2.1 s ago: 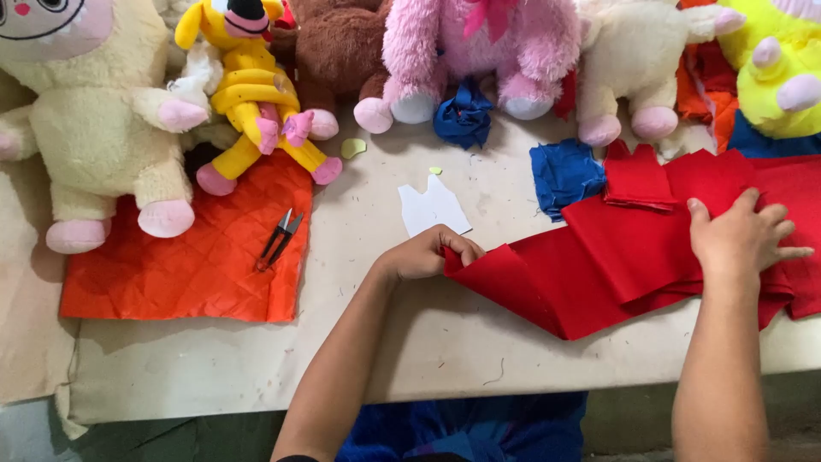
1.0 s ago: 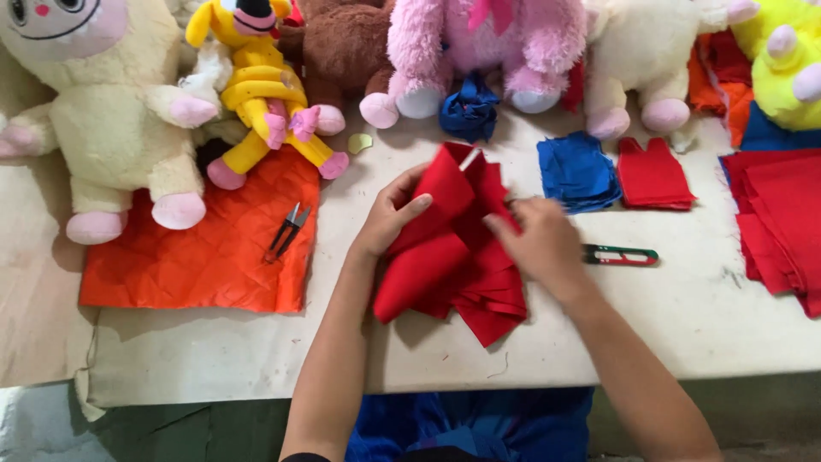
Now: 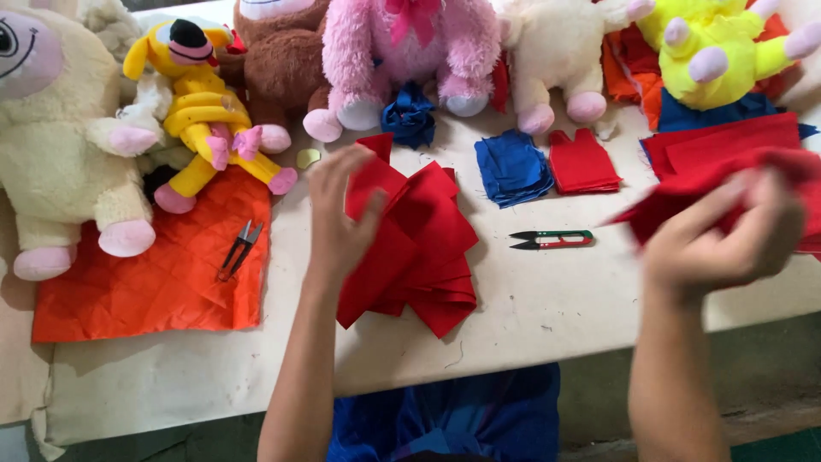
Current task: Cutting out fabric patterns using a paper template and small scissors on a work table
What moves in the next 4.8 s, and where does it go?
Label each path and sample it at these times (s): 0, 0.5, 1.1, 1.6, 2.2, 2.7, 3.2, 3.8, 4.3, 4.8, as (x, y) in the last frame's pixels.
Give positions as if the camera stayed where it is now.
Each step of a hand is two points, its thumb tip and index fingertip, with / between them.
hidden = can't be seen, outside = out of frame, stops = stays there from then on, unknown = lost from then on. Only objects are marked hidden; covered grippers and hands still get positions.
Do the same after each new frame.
large folded red fabric: (410, 250) (410, 250) (410, 250) (399, 240) (416, 220) (413, 221) (358, 247) (721, 121) (685, 186) (685, 186)
long red fabric strip: (718, 193) (431, 320) (396, 297) (268, 319) (274, 338) (274, 338) (274, 338) (327, 308) (327, 301) (382, 304)
left hand: (384, 193)/(376, 156) (400, 267)/(403, 257) (419, 296)/(386, 211) (295, 258)/(244, 200) (339, 222)/(343, 205) (320, 226)/(349, 204) (301, 237)/(361, 215) (344, 269)/(324, 238) (321, 278)/(315, 247) (307, 277)/(303, 253)
right hand: (746, 183)/(744, 173) (450, 233)/(456, 202) (407, 194)/(402, 186) (427, 222)/(456, 190) (470, 214)/(472, 198) (491, 207)/(484, 189) (428, 220)/(426, 202) (785, 155)/(796, 155) (698, 185)/(736, 197) (427, 226)/(430, 241)

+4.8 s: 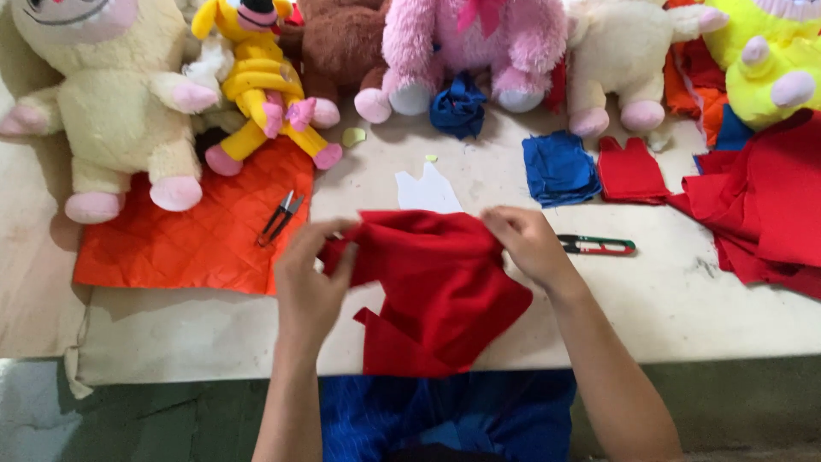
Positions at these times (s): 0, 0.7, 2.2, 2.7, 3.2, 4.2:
long red fabric strip: (434, 285) (425, 291) (416, 194) (387, 204) (345, 248) (385, 304)
white paper template: (427, 194) (452, 193) hidden hidden (443, 202) (439, 213)
left hand: (355, 251)/(355, 227) (370, 250)/(386, 228) (375, 199)/(341, 116) (330, 212)/(294, 159) (251, 254)/(281, 231) (368, 354)/(375, 352)
right hand: (476, 216)/(475, 231) (456, 188)/(471, 160) (514, 155)/(506, 128) (480, 248)/(456, 229) (449, 174)/(448, 164) (438, 216)/(463, 190)

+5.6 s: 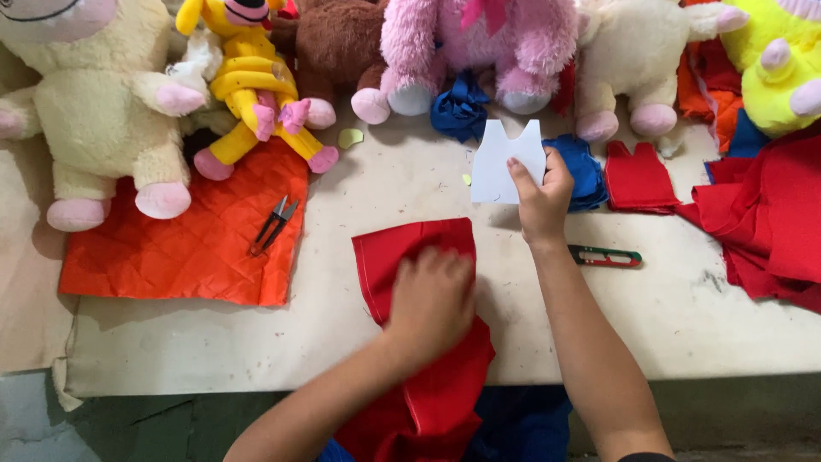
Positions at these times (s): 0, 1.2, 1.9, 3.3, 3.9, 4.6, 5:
long red fabric strip: (430, 353) (425, 306) (427, 318) stops
white paper template: (507, 163) (438, 207) (445, 201) stops
small pale yellow chalk piece: (467, 180) hidden hidden (510, 145) (485, 153) stops
left hand: (476, 288)/(465, 261) (445, 254)/(415, 192) (461, 255)/(451, 213) (464, 224)/(460, 200) stops
right hand: (508, 159)/(518, 162) (443, 200)/(466, 197) (472, 178)/(462, 164) (504, 153)/(508, 158) (487, 161)/(489, 159) stops

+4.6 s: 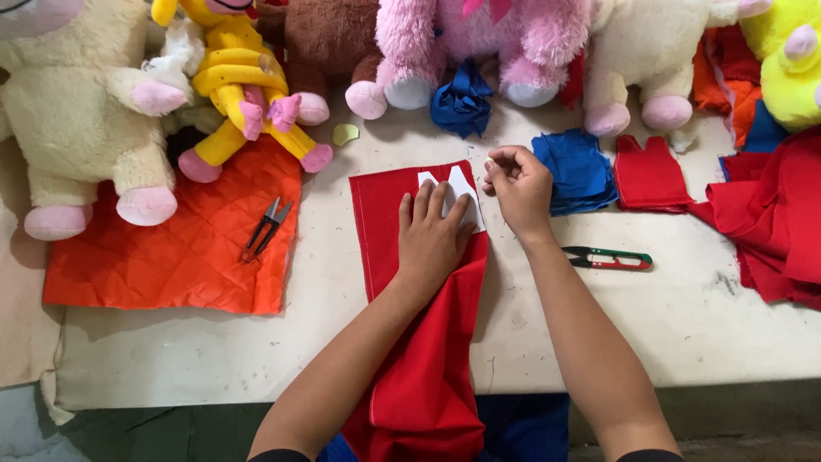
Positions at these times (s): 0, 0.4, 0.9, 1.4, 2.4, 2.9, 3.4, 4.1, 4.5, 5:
small pale yellow chalk piece: (489, 160) (489, 161) (488, 161) (488, 161) (489, 162) (479, 177) (477, 181) (471, 175) (466, 164) (461, 155)
right hand: (490, 162)/(489, 155) (489, 163)/(489, 156) (489, 164)/(488, 157) (489, 164)/(488, 157) (489, 164)/(489, 156) (480, 177)/(477, 170) (481, 180)/(475, 173) (477, 173)/(472, 168) (470, 165)/(464, 162) (464, 154)/(460, 150)

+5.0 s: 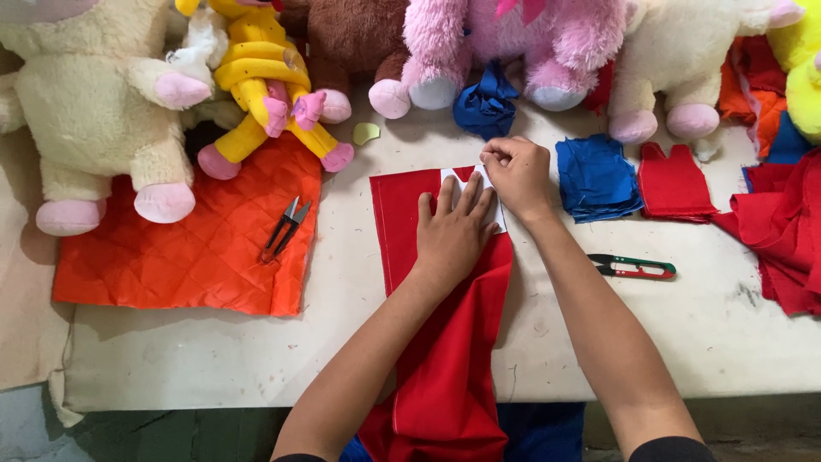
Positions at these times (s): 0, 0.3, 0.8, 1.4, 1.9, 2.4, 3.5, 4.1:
small pale yellow chalk piece: (484, 157) (505, 153) (512, 189) (447, 240) hidden hidden (525, 215) (524, 212)
left hand: (493, 224)/(490, 191) (493, 223)/(490, 193) (459, 227)/(484, 200) (446, 235)/(482, 202) (441, 232)/(481, 203) (441, 236)/(482, 203) (443, 233)/(484, 203) (489, 233)/(482, 200)
right hand: (486, 156)/(483, 152) (510, 151)/(510, 148) (513, 189)/(511, 184) (454, 239)/(454, 239) (446, 243)/(450, 245) (469, 241)/(472, 244) (529, 216)/(526, 210) (529, 215)/(526, 208)

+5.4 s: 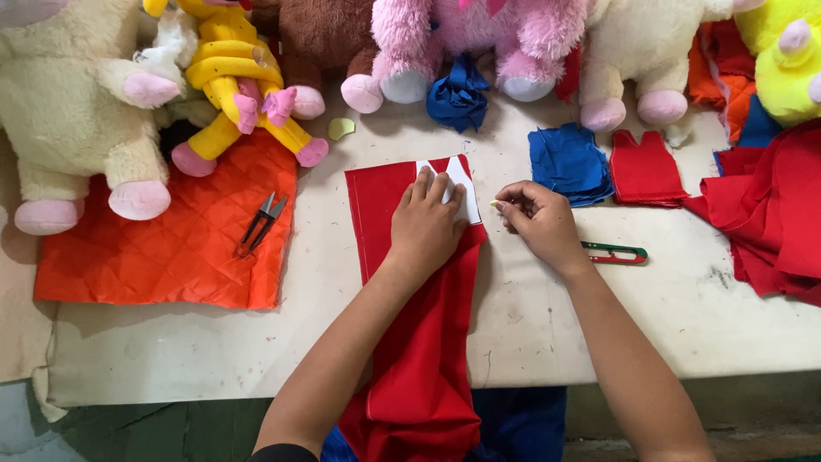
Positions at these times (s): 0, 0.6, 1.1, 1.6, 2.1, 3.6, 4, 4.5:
small pale yellow chalk piece: (495, 203) (495, 202) (494, 204) (447, 157) hidden hidden hidden (472, 141)
right hand: (501, 206)/(496, 200) (502, 205)/(496, 200) (501, 206)/(496, 200) (455, 156)/(448, 151) (440, 166)/(434, 163) (443, 166)/(436, 165) (448, 154)/(444, 155) (476, 139)/(471, 136)

